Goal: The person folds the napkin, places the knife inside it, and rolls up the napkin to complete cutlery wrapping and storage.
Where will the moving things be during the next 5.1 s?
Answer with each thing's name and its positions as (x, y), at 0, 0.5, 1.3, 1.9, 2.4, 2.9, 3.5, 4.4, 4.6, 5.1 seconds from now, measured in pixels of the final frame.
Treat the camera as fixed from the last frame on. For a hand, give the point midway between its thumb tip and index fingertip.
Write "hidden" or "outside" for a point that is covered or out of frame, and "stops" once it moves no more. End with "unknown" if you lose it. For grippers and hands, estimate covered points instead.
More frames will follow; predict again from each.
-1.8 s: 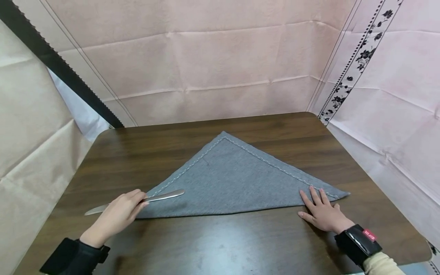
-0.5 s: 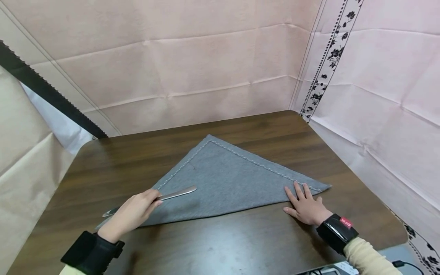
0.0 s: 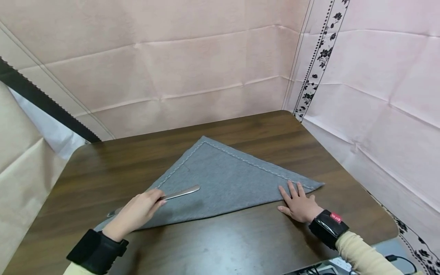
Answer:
silver table knife: (157, 200) (171, 197) (208, 198) (208, 204) (209, 207) stops
left hand: (164, 203) (178, 199) (212, 201) (213, 207) (212, 209) (212, 209) (206, 207) (106, 228) (106, 227) (110, 209)

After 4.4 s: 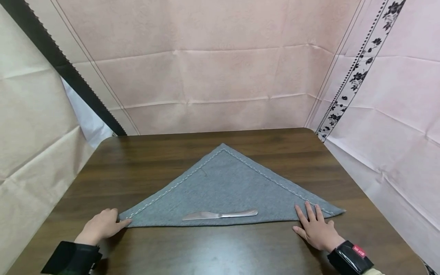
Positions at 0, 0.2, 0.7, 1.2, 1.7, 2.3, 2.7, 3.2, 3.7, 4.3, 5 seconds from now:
gray cloth napkin with white stitching: (224, 191) (224, 191) (224, 191) (222, 191) (225, 187) (223, 190) (222, 191) (223, 191) (224, 190) (229, 188) (232, 185)
left hand: (124, 219) (124, 218) (130, 202) (132, 201) (134, 200) (137, 195) (140, 195) (141, 200) (145, 203) (151, 203) (157, 203)

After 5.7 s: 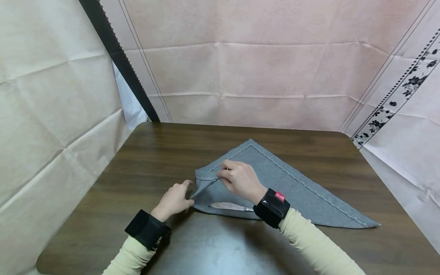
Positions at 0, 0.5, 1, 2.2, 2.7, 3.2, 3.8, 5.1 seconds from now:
gray cloth napkin with white stitching: (265, 183) (270, 182) (253, 161) (247, 185) (250, 185) (255, 183) (259, 183) (262, 184)
left hand: (192, 192) (194, 193) (198, 194) (205, 196) (206, 199) (208, 200) stops
right hand: (217, 177) (225, 177) (234, 178) (251, 178) (254, 179) (261, 184) (266, 187) (275, 199)

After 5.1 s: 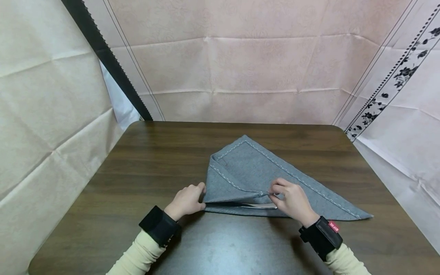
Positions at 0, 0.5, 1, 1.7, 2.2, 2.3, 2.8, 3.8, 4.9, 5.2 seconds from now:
left hand: (203, 200) (204, 201) (214, 208) (248, 211) (249, 214) (249, 215) (252, 217) (258, 217) (262, 213) (298, 202)
right hand: (269, 195) (270, 199) (270, 204) (271, 204) (264, 208) (263, 210) (265, 214) unknown

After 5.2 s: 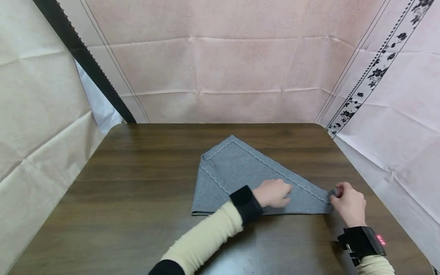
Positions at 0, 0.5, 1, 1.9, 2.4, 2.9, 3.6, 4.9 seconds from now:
left hand: (284, 198) (314, 194) (302, 192) (307, 186) (309, 185) (305, 182) (295, 175) (283, 169)
right hand: (335, 193) (314, 189) (305, 191) (312, 201) (315, 202) (313, 201) (311, 199) (305, 199)

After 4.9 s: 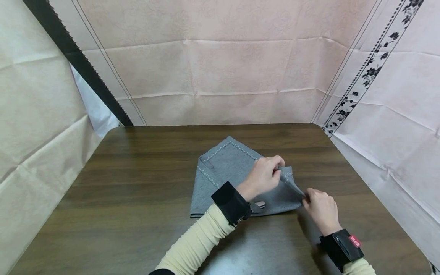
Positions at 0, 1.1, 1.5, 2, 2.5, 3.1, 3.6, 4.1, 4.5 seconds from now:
gray cloth napkin with white stitching: (238, 176) (247, 192) (246, 191) (245, 188) (242, 185) (238, 182) (236, 182) (234, 181) (231, 180)
left hand: (280, 168) (262, 165) (256, 165) (248, 165) (241, 164) (232, 165) (223, 166) (214, 167) (203, 172)
right hand: (304, 198) (297, 199) (295, 200) (292, 201) (289, 202) (285, 204) (282, 204) (278, 205) (274, 207)

